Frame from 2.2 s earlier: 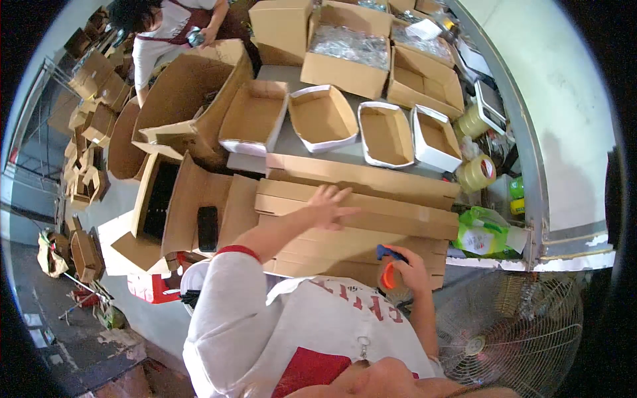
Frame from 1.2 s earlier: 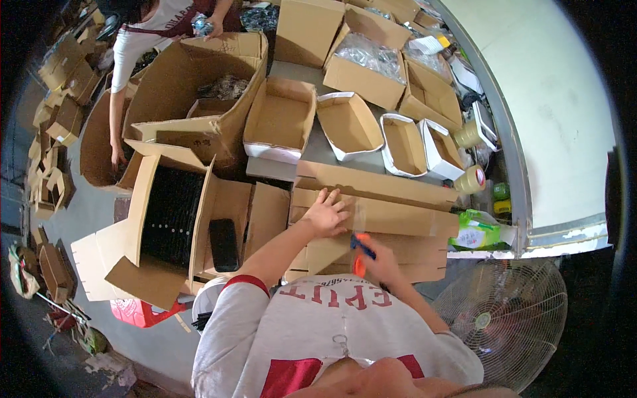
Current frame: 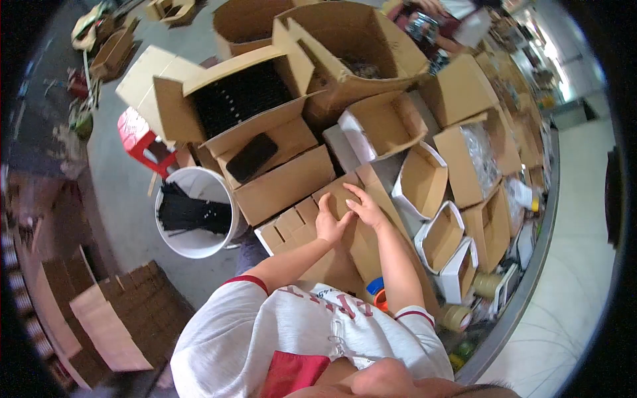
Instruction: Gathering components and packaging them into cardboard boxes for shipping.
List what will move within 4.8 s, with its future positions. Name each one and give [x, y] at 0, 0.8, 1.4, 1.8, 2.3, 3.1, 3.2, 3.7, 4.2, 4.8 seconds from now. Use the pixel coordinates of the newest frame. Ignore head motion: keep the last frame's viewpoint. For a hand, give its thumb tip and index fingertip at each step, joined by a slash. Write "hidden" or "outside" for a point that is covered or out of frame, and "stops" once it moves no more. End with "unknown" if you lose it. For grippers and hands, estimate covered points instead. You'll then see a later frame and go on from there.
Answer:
orange and blue tape dispenser: [379, 294] [379, 294] [379, 247] [353, 210] [365, 235] [398, 304] [397, 304] [365, 302] stops
long narrow cardboard box: [366, 244] [362, 238] [367, 250] [366, 250] [369, 254] [371, 267] [370, 265] [340, 277] [355, 284] [357, 288]
left hand: [350, 214]/[326, 194] [345, 205]/[338, 203] [344, 201]/[339, 199] [334, 178]/[342, 191] [336, 193]/[329, 198] [352, 254]/[372, 227] [355, 284]/[388, 263] [339, 267]/[353, 260] [374, 304]/[384, 297] [378, 305]/[383, 297]
right hand: [348, 202]/[347, 186] [351, 182]/[350, 193] [361, 270]/[379, 254] [356, 230]/[363, 203] [369, 249]/[370, 224] [396, 320]/[399, 298] [396, 319]/[404, 299] [366, 324]/[375, 330] [373, 305]/[378, 313] [373, 310]/[383, 315]

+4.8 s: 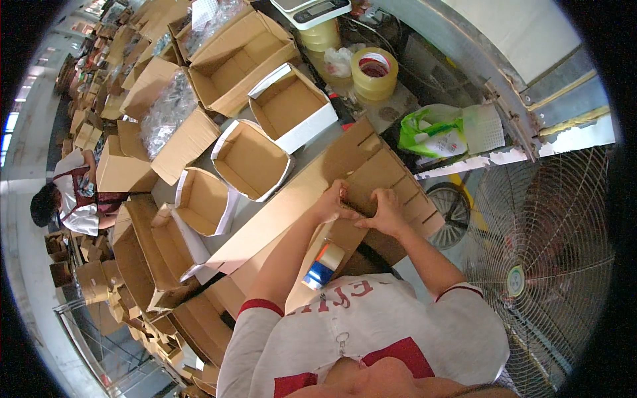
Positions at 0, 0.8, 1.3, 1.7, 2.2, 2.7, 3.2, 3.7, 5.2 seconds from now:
orange and blue tape dispenser: [322, 266] [369, 190] [366, 195] [364, 198] [389, 177] [389, 215] stops
long narrow cardboard box: [323, 254] [320, 254] [311, 270] [314, 290] [313, 294] [302, 321] outside outside outside
left hand: [355, 214]/[349, 198] [351, 205]/[352, 208] [369, 230]/[361, 213] [374, 230]/[355, 211] [375, 225]/[361, 196] [324, 306]/[305, 286] [361, 388]/[337, 392] [416, 397]/outside [433, 392]/[447, 391]
right hand: [358, 225]/[373, 200] [374, 184]/[380, 168] [362, 195]/[376, 184] [361, 188]/[378, 180] [393, 195]/[398, 180] [365, 209]/[367, 191] [309, 349]/[291, 342] [351, 395]/[341, 394] [352, 364]/[348, 359]

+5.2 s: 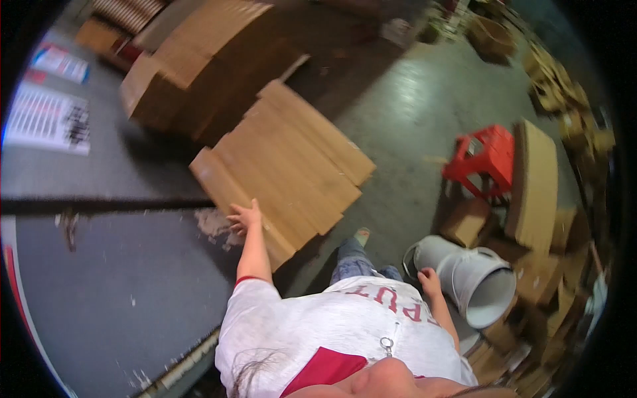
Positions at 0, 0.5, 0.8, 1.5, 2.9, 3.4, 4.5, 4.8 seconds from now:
long narrow cardboard box: [239, 209] [264, 229] hidden hidden hidden hidden hidden hidden
bunch of thin black rods: hidden hidden hidden [460, 258] [440, 381] [440, 373] [454, 362] [452, 367]
flat black metal bar: hidden hidden hidden hidden hidden [524, 245] [464, 375] [455, 372]
left hand: [257, 201]/[231, 205] [434, 256]/[445, 243] [458, 278]/[465, 272] [465, 257]/[461, 250] [537, 307]/[539, 299] [525, 247]/[532, 236] [481, 362]/[485, 365] [473, 359]/[482, 360]
right hand: [416, 273]/[420, 270] [415, 312]/[418, 311] [406, 351]/[407, 352] [412, 346]/[410, 347] [451, 383]/[452, 384] [450, 376]/[452, 382] [436, 389]/outside [435, 389]/outside

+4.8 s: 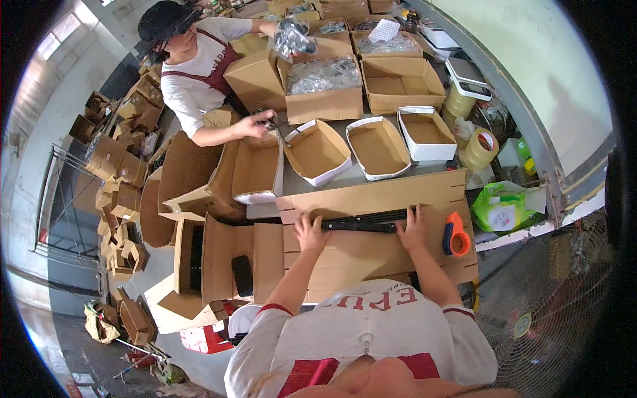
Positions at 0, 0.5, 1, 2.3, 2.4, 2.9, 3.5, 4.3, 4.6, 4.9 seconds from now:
bunch of thin black rods: [363, 218] [355, 219] [355, 217] [350, 219] stops
flat black metal bar: [360, 227] [355, 222] [355, 222] [346, 223] stops
clear bags of black parts: [297, 42] [297, 42] [297, 42] [321, 154] [322, 150] [407, 189] [419, 212] stops
clear bag of black and silver parts: hidden hidden [310, 132] [305, 143] [301, 143] [293, 137] [372, 222] [416, 227] [421, 234] [422, 227]
bunch of black wire hooks: [279, 129] [279, 129] [279, 129] hidden hidden [307, 125] [395, 202] [463, 229] [476, 206] [460, 209]
left hand: [328, 234]/[319, 218] [322, 232]/[299, 218] [325, 233]/[304, 212] [314, 151]/[304, 142] [310, 153]/[299, 143] [303, 146]/[294, 140] [375, 237]/[371, 224] [417, 247]/[416, 223] [415, 256]/[415, 220] [402, 260]/[397, 227]
right hand: [397, 226]/[410, 207] [387, 231]/[409, 207] [385, 227]/[406, 206] [324, 168]/[327, 152] [327, 163]/[331, 149] [418, 215]/[421, 198] [419, 231]/[430, 216] [438, 255]/[440, 243] [425, 234]/[424, 217] [435, 225]/[425, 209]

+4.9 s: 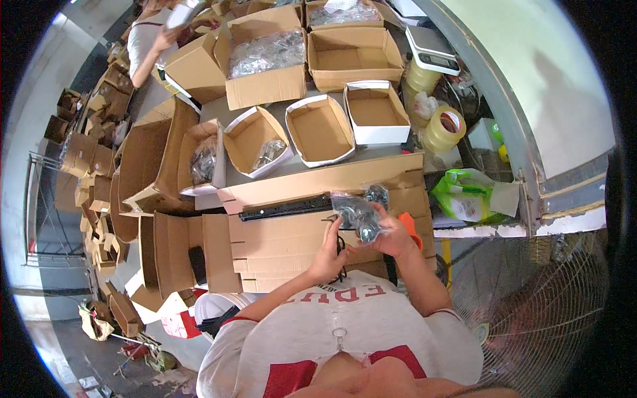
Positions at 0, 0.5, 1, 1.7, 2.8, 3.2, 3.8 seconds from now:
clear bag of black and silver parts: [364, 221] [384, 196] stops
left hand: [344, 253]/[337, 219] [349, 251]/[340, 227] [350, 251]/[348, 231] [333, 244]/[329, 231] [322, 236]/[321, 234] [345, 250]/[341, 243] [337, 244]/[335, 241]
right hand: [380, 219]/[370, 199] [390, 212]/[385, 183] [356, 222]/[358, 210] [357, 227]/[345, 233] [355, 226]/[345, 232] [350, 230]/[342, 233] [349, 232]/[340, 236]

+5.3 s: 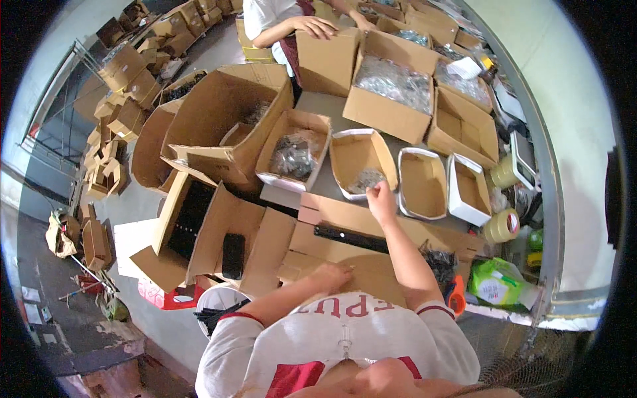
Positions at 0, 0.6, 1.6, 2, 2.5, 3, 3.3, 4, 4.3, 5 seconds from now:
white rectangular cardboard tray: [295, 150] [295, 150] [363, 201] [366, 244] [409, 226] [308, 154] [296, 150] stops
clear bags of silver hardware: [295, 156] [295, 156] [373, 214] [368, 271] [368, 262] [366, 267] [371, 268] [365, 261] [359, 267] [366, 265]
left hand: [342, 287]/[347, 276] [278, 165]/[265, 156] [321, 283]/[333, 264] [317, 289]/[336, 276] [321, 292]/[343, 268] [345, 281]/[358, 258] [351, 275]/[359, 260] [338, 267]/[330, 240] [339, 273]/[338, 248] [329, 282]/[329, 251]
right hand: [369, 189]/[378, 186] [354, 185]/[359, 172] [406, 244]/[413, 210] [401, 277]/[414, 251] [443, 263]/[456, 234] [342, 171]/[337, 176] [360, 239]/[364, 223] [357, 257]/[356, 248] [347, 240]/[343, 233] [372, 194]/[371, 186]

